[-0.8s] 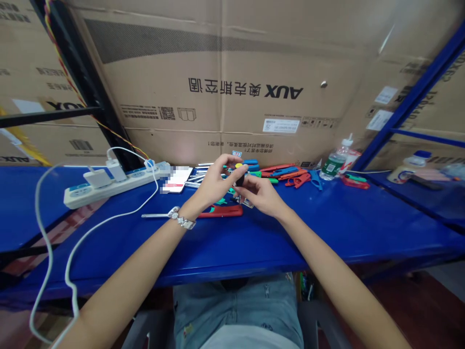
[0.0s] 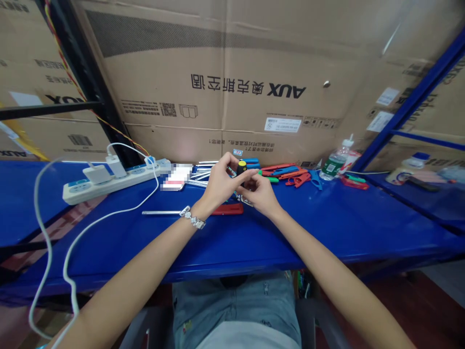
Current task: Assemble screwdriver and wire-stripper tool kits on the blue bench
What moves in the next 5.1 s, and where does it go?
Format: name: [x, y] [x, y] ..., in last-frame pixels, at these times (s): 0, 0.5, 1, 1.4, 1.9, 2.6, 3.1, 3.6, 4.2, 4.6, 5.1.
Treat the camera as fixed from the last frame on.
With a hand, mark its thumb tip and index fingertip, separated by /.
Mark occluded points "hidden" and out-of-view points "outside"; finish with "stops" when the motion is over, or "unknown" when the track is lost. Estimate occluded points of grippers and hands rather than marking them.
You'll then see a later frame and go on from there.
black and yellow screwdriver: [240, 174] [244, 174] [244, 176] [244, 175] [244, 177] [260, 181] [260, 196] [260, 191] [259, 189] [258, 188] [257, 186]
red long-nozzle utility lighter: [220, 209] [220, 209] [220, 209] [220, 209] [220, 209] [225, 210] [228, 211] [231, 207] [232, 194] [231, 192] [211, 195]
left hand: [255, 170]/[239, 169] [253, 170]/[246, 165] [249, 167]/[250, 163] [252, 169]/[247, 164] [249, 167]/[250, 164] [240, 205]/[241, 205] [242, 204]/[241, 206] [242, 199]/[241, 203] [243, 185]/[241, 189] [244, 177]/[241, 183] [231, 163]/[230, 172]
right hand: [232, 186]/[243, 186] [235, 184]/[243, 186] [236, 185]/[242, 189] [236, 185]/[243, 188] [237, 186]/[242, 191] [252, 177]/[261, 188] [255, 194]/[261, 200] [254, 183]/[262, 187] [235, 195]/[235, 193] [242, 184]/[240, 180] [231, 168]/[230, 164]

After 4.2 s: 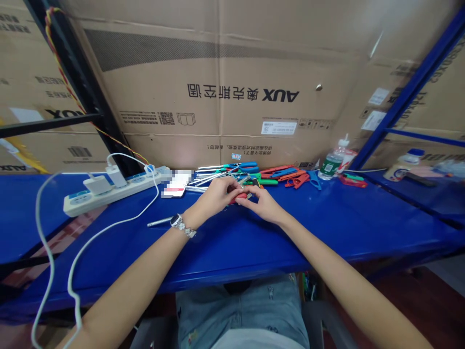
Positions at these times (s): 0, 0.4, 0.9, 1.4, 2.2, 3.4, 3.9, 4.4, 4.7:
red long-nozzle utility lighter: [232, 199] [231, 198] [212, 201] [243, 211] [251, 200] [240, 202] [248, 212] stops
small teal plastic collar: hidden hidden [201, 213] [248, 229] [253, 217] [226, 182] [224, 177] [221, 172] [220, 169]
left hand: [242, 190]/[241, 194] [243, 181]/[241, 188] [230, 168]/[229, 177] [232, 181]/[233, 187] [222, 192]/[222, 194] [222, 160]/[224, 174] [230, 165]/[232, 181] [240, 177]/[238, 185] [220, 161]/[219, 170]
right hand: [236, 200]/[235, 197] [241, 188]/[240, 184] [230, 173]/[229, 169] [233, 175]/[231, 177] [251, 172]/[248, 172] [225, 183]/[228, 194] [227, 181]/[230, 192] [229, 174]/[234, 189] [228, 181]/[228, 192]

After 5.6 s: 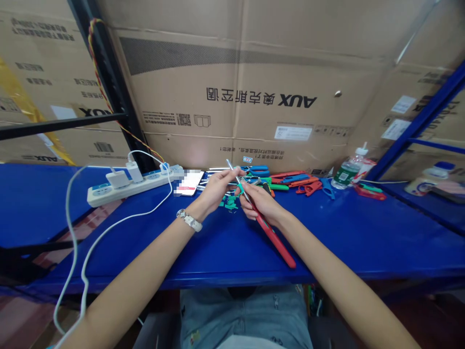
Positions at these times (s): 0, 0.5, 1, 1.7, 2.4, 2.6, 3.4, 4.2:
red long-nozzle utility lighter: [271, 234] [276, 241] [277, 245] [272, 244] [245, 217] [242, 215] [238, 198] [246, 191]
left hand: [241, 167]/[244, 177] [253, 183]/[246, 170] [233, 166]/[231, 163] [225, 160]/[223, 171] [257, 203]/[256, 200] [254, 197]/[250, 199] [240, 169]/[240, 178] [239, 174]/[240, 180]
right hand: [240, 180]/[240, 192] [245, 169]/[251, 191] [237, 182]/[243, 195] [243, 174]/[249, 188] [256, 156]/[253, 169] [252, 162]/[250, 174] [237, 183]/[231, 183] [243, 171]/[244, 177]

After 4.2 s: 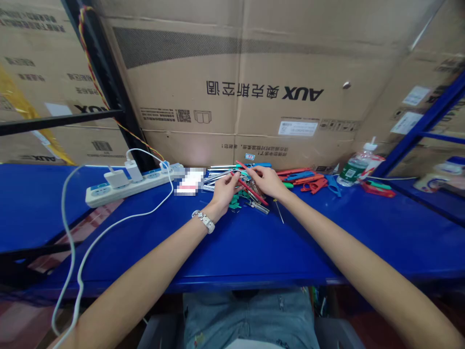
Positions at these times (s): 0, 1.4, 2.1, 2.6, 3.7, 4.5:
red long-nozzle utility lighter: [249, 189] [247, 181] [275, 174] [285, 165] [289, 171] [289, 171]
red lighter casing half: [246, 169] [252, 161] [286, 181] [290, 164] [295, 169] [295, 169]
left hand: [242, 172]/[243, 179] [236, 164]/[238, 169] [278, 172]/[267, 165] [282, 165]/[280, 163] [262, 187]/[263, 190] [270, 185]/[267, 175]
right hand: [246, 169]/[246, 175] [244, 164]/[246, 162] [282, 187]/[275, 177] [296, 166]/[290, 164] [294, 180]/[290, 176] [283, 189]/[277, 184]

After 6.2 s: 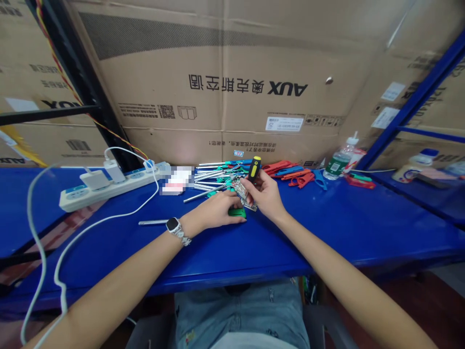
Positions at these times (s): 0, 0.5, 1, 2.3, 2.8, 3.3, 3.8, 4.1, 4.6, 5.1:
black and yellow screwdriver: [252, 178] [247, 184] [249, 185] [244, 183] [246, 182] [247, 182] [243, 181] [246, 182] stops
green long-nozzle utility lighter: [228, 213] [228, 214] [220, 217] stops
left hand: [245, 219]/[240, 212] [245, 220]/[243, 212] [247, 208]/[242, 198] [253, 168]/[259, 171] [256, 171]/[254, 173] [257, 173]/[251, 172] [256, 173]/[246, 172] [253, 169]/[254, 170] [257, 172]/[247, 169] [256, 175]/[245, 168]
right hand: [240, 179]/[246, 180] [237, 192]/[252, 190] [242, 193]/[241, 192] [239, 191]/[242, 196] [238, 192]/[241, 193] [237, 192]/[240, 190] [235, 193]/[245, 191] [238, 192]/[240, 192] [236, 190]/[244, 188] [238, 188]/[249, 188]

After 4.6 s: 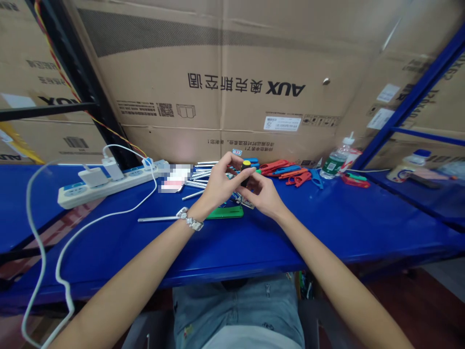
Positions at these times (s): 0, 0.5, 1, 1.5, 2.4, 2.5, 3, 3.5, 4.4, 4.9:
left hand: [255, 170]/[245, 168] [254, 174]/[243, 167] [254, 173]/[245, 167] [251, 171]/[251, 167] [251, 170]/[251, 163] [250, 172]/[249, 162] [239, 214]/[234, 211] stops
right hand: [235, 188]/[242, 186] [236, 186]/[247, 187] [236, 187]/[243, 188] [237, 185]/[239, 186] [239, 183]/[241, 187] [241, 180]/[243, 183] [240, 182]/[245, 179] [237, 185]/[243, 182] stops

